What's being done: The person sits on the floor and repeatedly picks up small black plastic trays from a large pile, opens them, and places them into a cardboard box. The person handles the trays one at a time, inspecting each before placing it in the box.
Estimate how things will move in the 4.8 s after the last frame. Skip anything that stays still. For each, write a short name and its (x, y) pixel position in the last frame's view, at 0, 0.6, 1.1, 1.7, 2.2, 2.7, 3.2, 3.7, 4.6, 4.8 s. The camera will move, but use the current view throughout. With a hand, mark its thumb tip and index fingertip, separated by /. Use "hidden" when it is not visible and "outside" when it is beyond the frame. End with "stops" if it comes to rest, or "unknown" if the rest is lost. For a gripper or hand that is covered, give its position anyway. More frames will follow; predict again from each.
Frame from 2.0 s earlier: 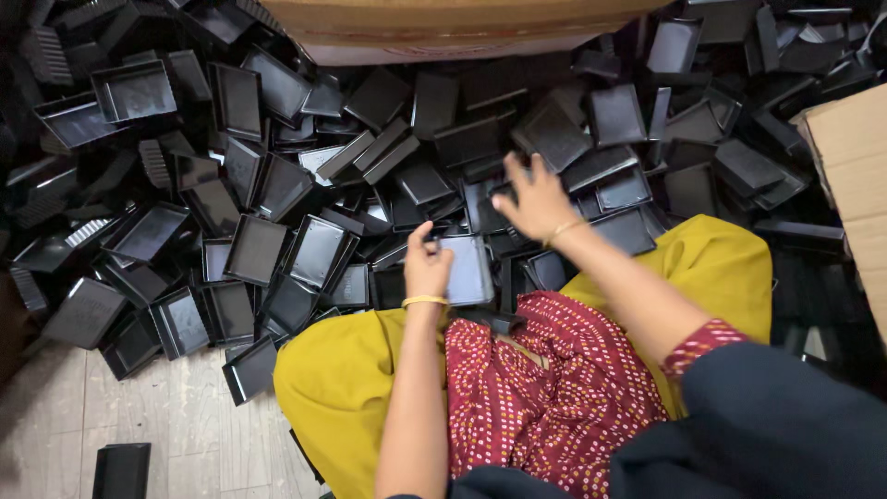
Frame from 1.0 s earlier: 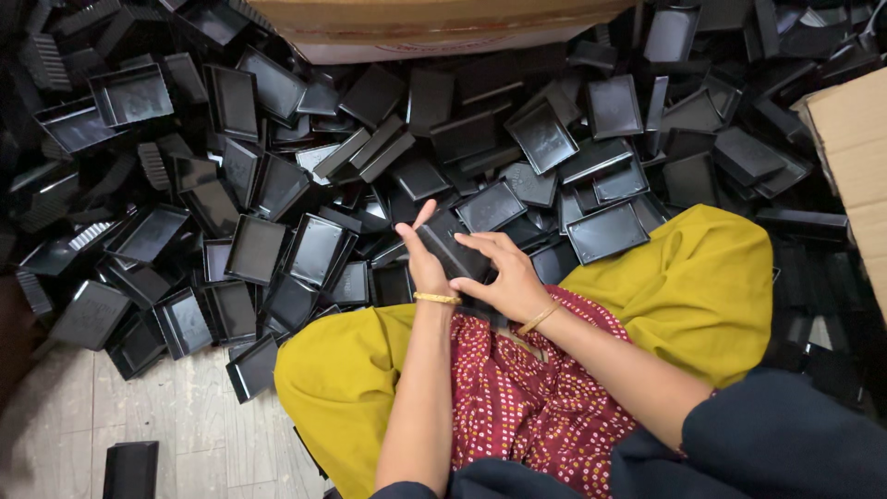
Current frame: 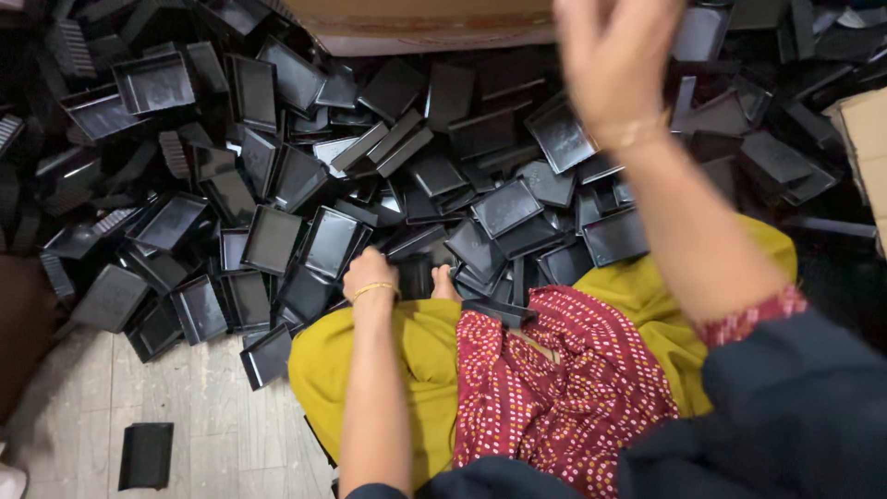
black plastic tray: (409, 277) (450, 248) (459, 253) (460, 264) hidden hidden hidden hidden hidden hidden
black plastic tray lid: (507, 208) (494, 241) (476, 245) (465, 256) hidden hidden hidden hidden hidden hidden
black plastic tray lid: hidden hidden (529, 228) (529, 228) (529, 228) (514, 222) (502, 244) (482, 248) hidden hidden
left hand: (391, 260)/(374, 254) (419, 217)/(431, 211) (415, 221)/(453, 209) (405, 218)/(438, 234) (456, 238)/(451, 240) (464, 245)/(460, 238) (455, 240)/(455, 217) (436, 226)/(466, 209) (471, 247)/(448, 249) (462, 252)/(447, 230)

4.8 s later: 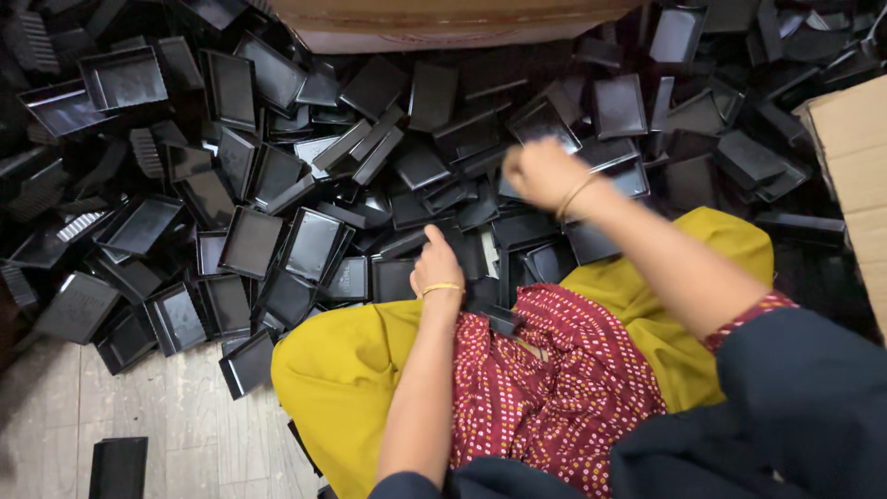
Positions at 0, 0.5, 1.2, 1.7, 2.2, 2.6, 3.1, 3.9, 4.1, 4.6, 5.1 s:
black plastic tray: (464, 256) (421, 218) (452, 247) (462, 266) hidden hidden hidden hidden hidden hidden hidden
black plastic tray lid: (525, 193) (520, 219) (466, 242) (467, 256) hidden hidden hidden hidden hidden hidden hidden
black plastic tray: hidden (371, 168) (371, 168) (371, 168) (365, 168) (432, 230) (438, 244) (445, 261) (448, 226) hidden hidden
black plastic tray lid: hidden hidden (498, 171) (498, 171) (498, 171) (501, 187) (447, 237) (450, 252) (454, 216) (475, 104) outside
black plastic tray: hidden hidden hidden hidden hidden hidden (449, 197) (449, 197) (450, 206) (451, 226) (428, 238)
black plastic tray lid: hidden (559, 103) (559, 103) (559, 103) (559, 103) (559, 103) (559, 103) (559, 103) (559, 103) (558, 110) (515, 161)
left hand: (448, 254)/(432, 232) (400, 233)/(409, 200) (426, 229)/(440, 203) (428, 219)/(422, 246) (416, 175)/(382, 161) (388, 231)/(402, 213) (385, 225)/(417, 200) (397, 214)/(404, 237) (397, 207)/(408, 206) (430, 226)/(416, 198) (372, 211)/(411, 189)
right hand: (510, 176)/(510, 174) (520, 249)/(528, 192) (464, 271)/(472, 218) (473, 273)/(475, 255) (544, 44)/(544, 52) (499, 207)/(505, 166) (451, 283)/(476, 230) (460, 282)/(466, 252) (478, 238)/(491, 208) (538, 94)/(548, 63) (538, 123)/(544, 84)

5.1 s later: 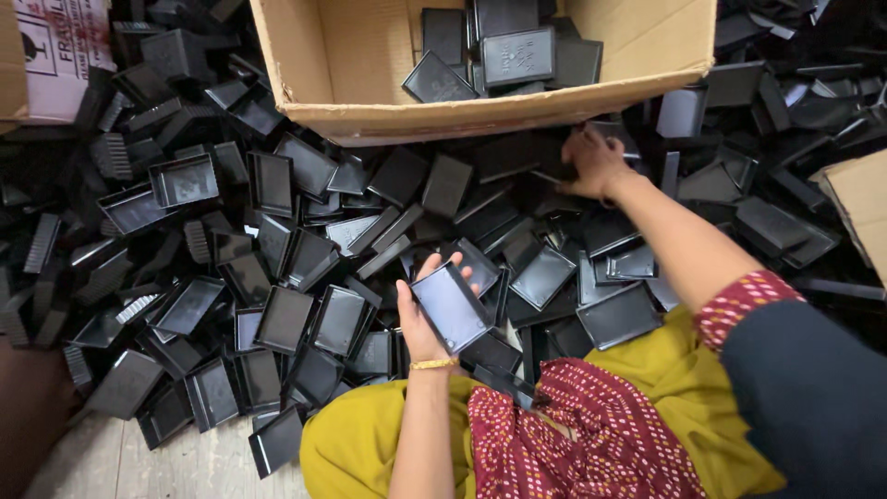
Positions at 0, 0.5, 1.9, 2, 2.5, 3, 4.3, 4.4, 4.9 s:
black plastic tray lid: (533, 228) (494, 276) hidden hidden hidden hidden hidden hidden hidden
black plastic tray: hidden hidden (476, 248) (479, 247) (438, 288) (458, 314) hidden hidden hidden
black plastic tray lid: hidden hidden hidden hidden (557, 234) (470, 307) hidden hidden hidden
black plastic tray: hidden hidden hidden hidden (526, 267) (526, 267) (533, 263) (533, 263) (440, 310)
black plastic tray lid: hidden hidden hidden hidden hidden (594, 236) (594, 236) (594, 236) (572, 227)
left hand: (397, 283)/(434, 260) (405, 284)/(436, 258) (479, 249)/(445, 233) (483, 259)/(447, 229) (418, 306)/(412, 260) (406, 293)/(433, 260) (539, 254)/(523, 227) (554, 264)/(537, 224) (416, 283)/(423, 260)
right hand: (554, 189)/(558, 153) (502, 306)/(511, 262) (585, 72)/(611, 62) (580, 127)/(587, 119) (563, 259)/(546, 228) (473, 348)/(492, 310) (593, 86)/(614, 88) (591, 130)/(601, 135) (558, 251)/(566, 221)

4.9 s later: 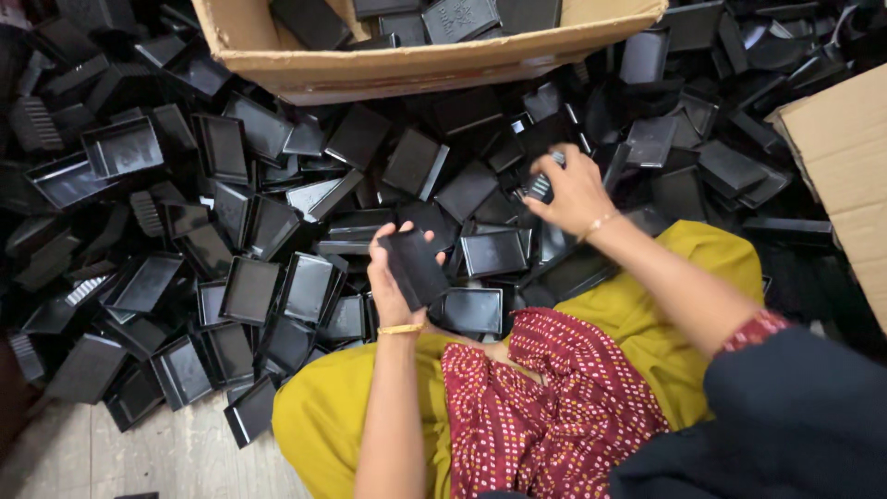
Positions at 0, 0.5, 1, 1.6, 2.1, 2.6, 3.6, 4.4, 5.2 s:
black plastic tray: (413, 269) (424, 269) (443, 283) hidden hidden hidden hidden hidden hidden
black plastic tray lid: (543, 180) (433, 260) (448, 273) hidden hidden hidden hidden hidden hidden
black ribbed plastic tray: hidden (350, 247) (350, 247) (353, 243) (412, 244) (424, 276) hidden hidden hidden
black plastic tray lid: hidden hidden hidden (481, 247) (500, 216) (439, 274) hidden hidden hidden
black plastic tray: hidden hidden hidden hidden hidden hidden (349, 304) (424, 285) (427, 271)
black plastic tray lid: hidden hidden hidden hidden hidden hidden (413, 235) (430, 247) (438, 260)
left hand: (388, 246)/(395, 223) (382, 254)/(396, 227) (395, 232)/(403, 246) (369, 267)/(366, 260) (387, 245)/(386, 216) (399, 256)/(410, 238) (363, 308)/(329, 282) (390, 263)/(401, 237) (384, 257)/(405, 229)
right hand: (531, 207)/(538, 176) (441, 298)/(445, 260) (465, 291)/(469, 264) (491, 250)/(476, 210) (503, 236)/(492, 206) (429, 304)/(439, 259) outside/(549, 8) (447, 272)/(466, 256) (443, 313)/(453, 266)

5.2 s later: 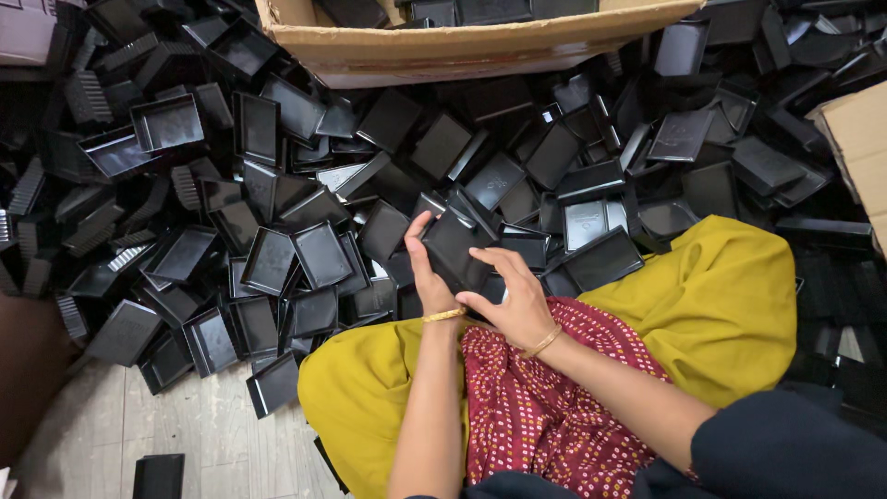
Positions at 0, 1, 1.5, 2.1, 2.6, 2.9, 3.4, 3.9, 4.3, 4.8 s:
black plastic tray: hidden (450, 220) (453, 251) (423, 260) (418, 276) (424, 282) (472, 275) (472, 282) (477, 53) hidden
black plastic tray lid: hidden hidden hidden hidden hidden (517, 245) (485, 265) (476, 272) (480, 42) hidden
black plastic tray lid: hidden hidden hidden hidden (520, 315) (520, 315) (520, 315) (520, 315) (520, 315) (521, 277)
left hand: (408, 241)/(429, 215) (482, 236)/(464, 217) (418, 257)/(418, 240) (401, 264)/(369, 240) (393, 263)/(378, 248) (368, 258)/(395, 237) (421, 243)/(461, 223) (418, 244)/(437, 253) (436, 228)/(427, 226) (468, 265)/(467, 232)
right hand: (463, 299)/(475, 253) outside (653, 103)/(695, 57) (541, 267)/(532, 214) (539, 233)/(527, 224) (533, 252)/(532, 239) (489, 290)/(493, 238) (488, 305)/(480, 264) (561, 37)/(538, 26) (529, 260)/(534, 256)

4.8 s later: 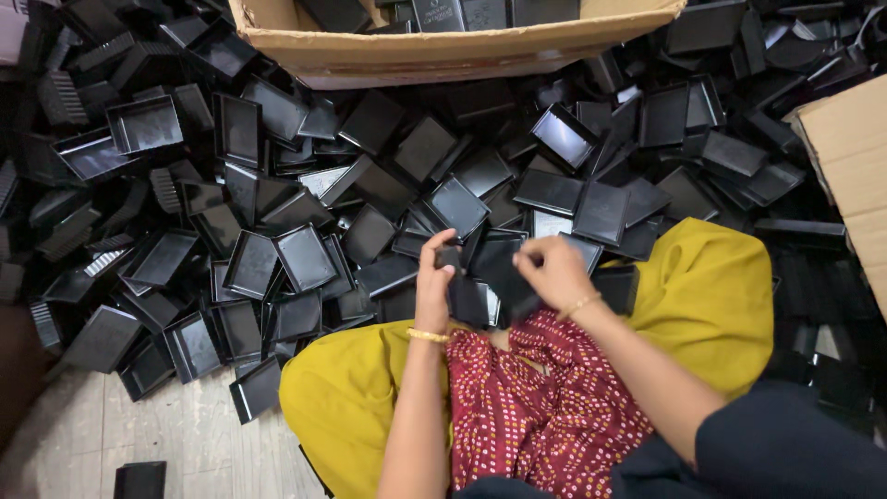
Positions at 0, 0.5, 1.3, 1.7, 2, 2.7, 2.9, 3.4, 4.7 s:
black plastic tray lid: (507, 277) (468, 256) (449, 263) hidden hidden hidden hidden hidden hidden
left hand: (454, 265)/(454, 233) (422, 248)/(447, 225) (399, 235)/(406, 260) (271, 232)/(285, 228) (29, 316)/(38, 329) (204, 263)/(175, 277) (243, 219)/(202, 227) (402, 201)/(372, 173) (445, 262)/(475, 235)
right hand: (516, 261)/(521, 256) (469, 280)/(475, 234) (468, 284)/(477, 264) (425, 57)/(397, 51) (219, 200)/(162, 142) (151, 184)/(112, 170) (212, 175)/(175, 178) (433, 164)/(402, 155) (541, 298)/(551, 272)

